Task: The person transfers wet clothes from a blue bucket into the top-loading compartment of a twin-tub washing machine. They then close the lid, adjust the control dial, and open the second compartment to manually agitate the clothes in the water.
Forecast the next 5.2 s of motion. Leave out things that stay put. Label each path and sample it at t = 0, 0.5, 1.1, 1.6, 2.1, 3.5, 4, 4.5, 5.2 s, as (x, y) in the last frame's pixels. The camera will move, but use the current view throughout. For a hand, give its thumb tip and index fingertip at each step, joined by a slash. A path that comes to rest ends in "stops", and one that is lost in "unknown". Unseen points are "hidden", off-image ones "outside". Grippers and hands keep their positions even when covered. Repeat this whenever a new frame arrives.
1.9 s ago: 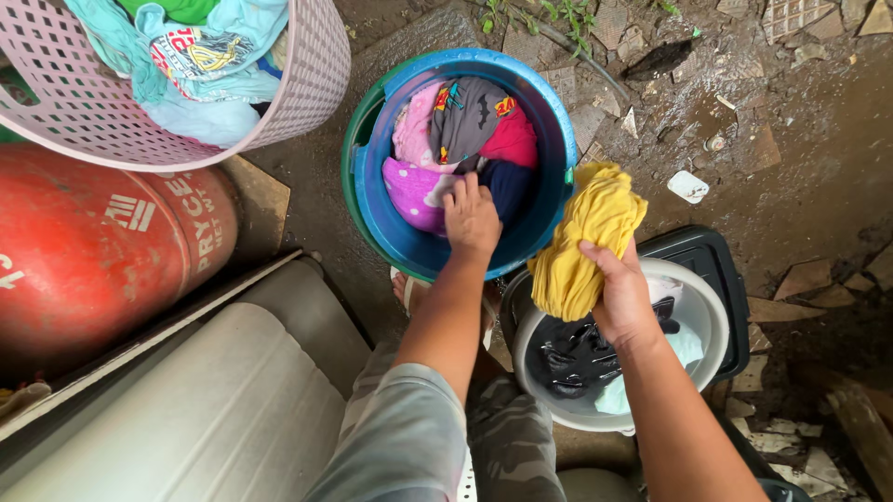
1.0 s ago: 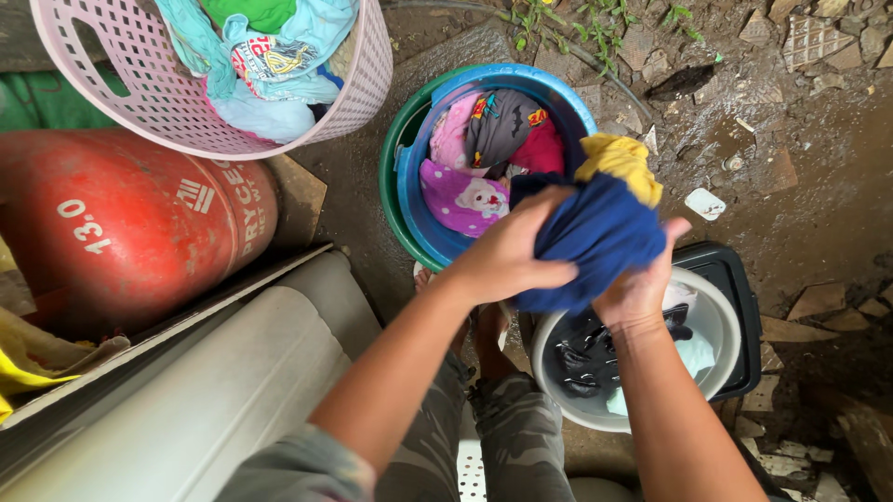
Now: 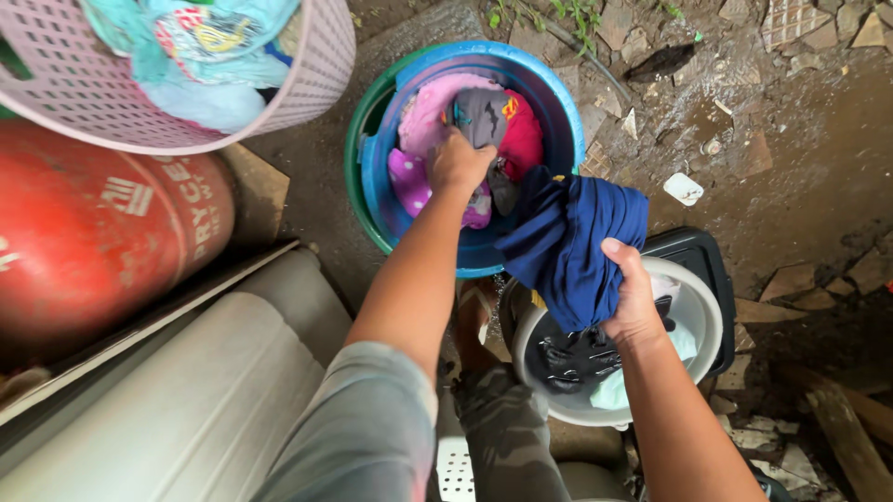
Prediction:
navy blue garment: (576, 247) (542, 296) (500, 418) outside hidden hidden hidden hidden outside
grey garment with colorful print: (481, 119) (443, 224) (382, 272) (187, 479) outside (99, 399) hidden hidden outside
left hand: (491, 150)/(455, 135) (442, 231)/(441, 216) (368, 318)/(319, 235) outside outside (122, 392)/(151, 377) outside outside (201, 455)/(218, 419)
right hand: (609, 245)/(579, 230) (567, 278)/(547, 259) (549, 336)/(501, 293) (425, 491)/(387, 398) unknown

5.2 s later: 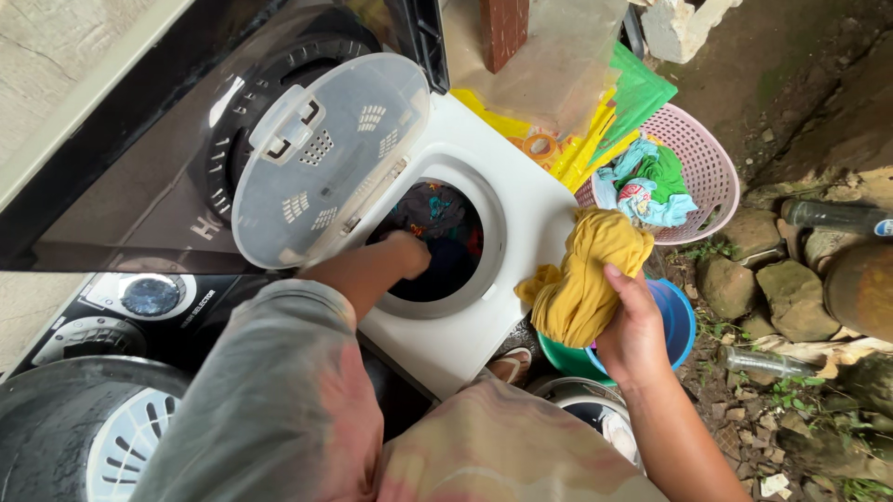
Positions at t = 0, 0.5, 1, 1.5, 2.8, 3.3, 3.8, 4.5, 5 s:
yellow garment: (589, 276) (591, 272) (513, 283) (392, 283) (447, 208) (496, 274) stops
navy blue garment: (440, 268) (419, 273) stops
left hand: (408, 281)/(416, 277) (439, 280)/(431, 268) (513, 282)/(531, 212) (416, 264)/(408, 258) (470, 243)/(473, 220) (474, 231)/(464, 232) (587, 267)/(589, 258) (542, 323)/(542, 316) (535, 317)/(538, 308)
right hand: (610, 268)/(600, 235) (621, 261)/(606, 233) (561, 243)/(538, 211) (517, 275)/(515, 246) (518, 306)/(519, 257) (532, 317)/(536, 268) (579, 351)/(609, 315) (576, 389)/(599, 373) (568, 373)/(587, 355)

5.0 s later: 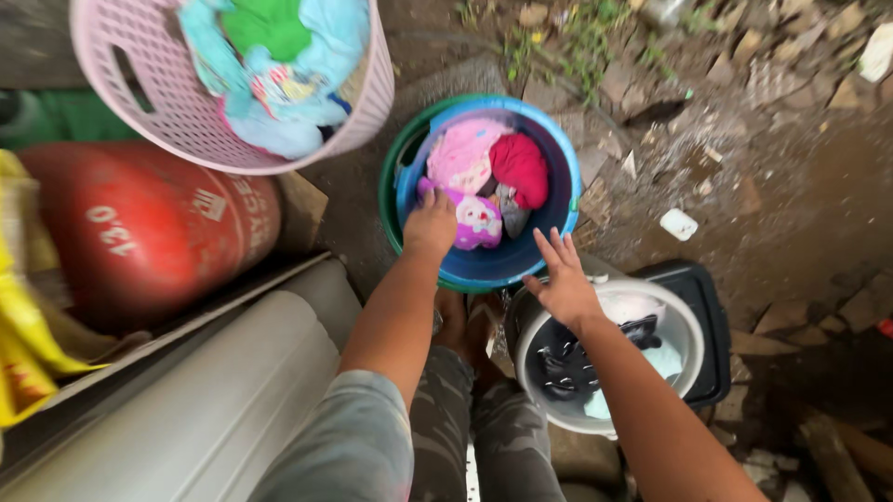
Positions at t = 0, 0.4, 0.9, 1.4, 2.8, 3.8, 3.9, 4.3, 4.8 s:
purple polka-dot cloth with bear: (467, 219) (485, 206) (507, 223) (573, 255) (530, 324) outside outside outside outside
red garment: (519, 169) (519, 169) (519, 169) (519, 169) (443, 321) hidden hidden hidden hidden
left hand: (447, 216)/(445, 197) (461, 191)/(462, 166) (491, 236)/(483, 206) (532, 258)/(529, 246) (423, 259)/(426, 253) outside outside unknown
right hand: (525, 281)/(537, 230) (529, 266)/(542, 223) (544, 232)/(569, 222) (611, 237)/(591, 223) (558, 309)/(550, 297) (384, 496)/(353, 436) outside/(301, 483) outside outside

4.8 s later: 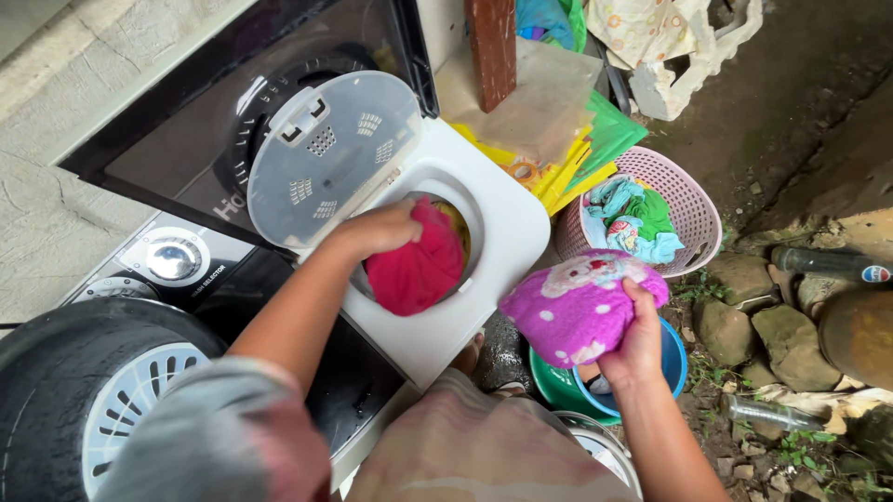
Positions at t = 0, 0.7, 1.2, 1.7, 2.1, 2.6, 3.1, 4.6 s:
purple polka-dot cloth with bear: (580, 304) (594, 300) (601, 298) (583, 265) (469, 221) (409, 246) (445, 219) (447, 226)
red garment: (416, 261) (428, 243) (457, 261) (460, 281) stops
left hand: (416, 236)/(414, 211) (455, 279)/(434, 238) (450, 285)/(464, 248) (490, 235)/(483, 234) (447, 234)/(457, 188) (406, 236)/(426, 218) (445, 245)/(459, 228) (475, 255)/(490, 226)
right hand: (628, 281)/(605, 269) (640, 277)/(622, 268) (649, 276)/(630, 266) (633, 235)/(616, 221) (511, 200)/(509, 193) (495, 240)/(494, 214) (497, 257)/(492, 225) (507, 265)/(498, 242)

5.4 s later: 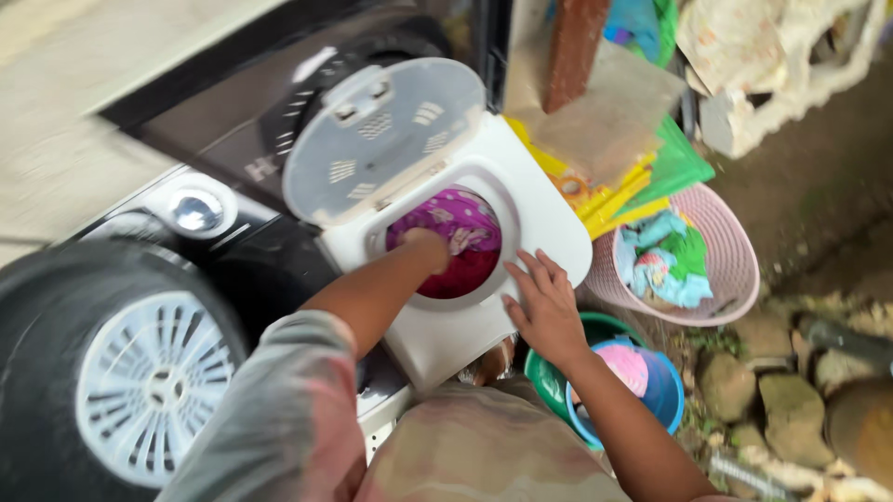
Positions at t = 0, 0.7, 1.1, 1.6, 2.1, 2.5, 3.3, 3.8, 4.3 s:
round slotted plastic spin cover: (160, 388) (160, 388) (161, 376) (75, 416) outside (305, 415) (454, 262) (451, 252) (454, 252)
left hand: (429, 263)/(430, 260) (174, 341)/(161, 318) (189, 352)/(197, 314) (95, 330)/(113, 335) outside (210, 454)/(250, 400) (452, 285)/(475, 260) (467, 303)/(487, 259) (488, 299)/(492, 242)
right hand: (506, 302)/(506, 263) (361, 342)/(352, 289) (223, 420)/(198, 374) (159, 437)/(138, 387) (139, 433)/(159, 352) (478, 325)/(396, 285) (525, 280)/(520, 256) (538, 267)/(530, 251) (538, 265)/(530, 250)

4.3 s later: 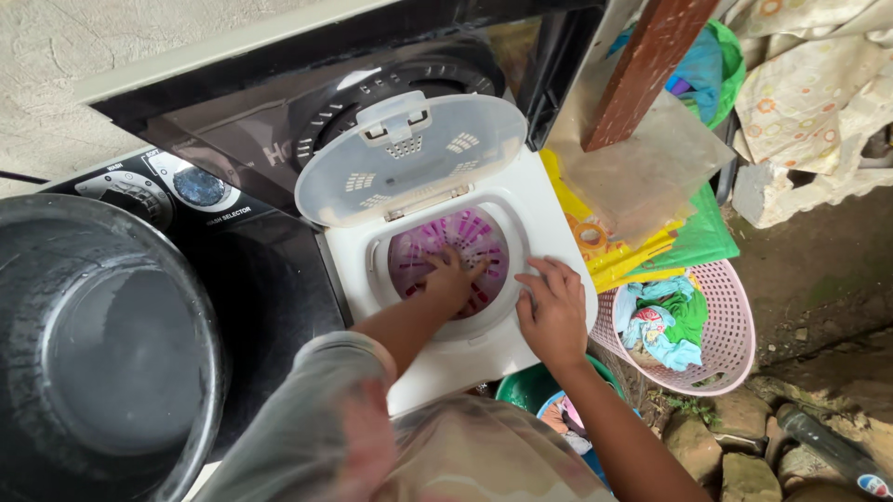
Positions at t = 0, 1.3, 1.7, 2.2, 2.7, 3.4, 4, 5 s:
round slotted plastic spin cover: (448, 262) (450, 255) (451, 260) (441, 251) (378, 299) stops
translucent inner spinner lid: (410, 158) (410, 158) (410, 158) (410, 158) (410, 158) (372, 182) (431, 245) (428, 251)
black outer washing machine lid: (356, 98) (356, 98) (356, 98) (356, 98) (356, 98) (367, 66) (380, 69) (449, 128)
left hand: (471, 316)/(487, 260) (455, 289)/(487, 253) (456, 286)/(484, 252) (459, 274)/(475, 237) (357, 166)/(359, 105) (236, 72)/outside (242, 74)/outside (304, 185)/(319, 146)
right hand: (524, 296)/(519, 279) (523, 285)/(519, 271) (526, 292)/(519, 278) (518, 280)/(512, 265) (453, 194)/(457, 150) (400, 177)/(416, 108) (465, 335)/(463, 303) (483, 297)/(497, 257)

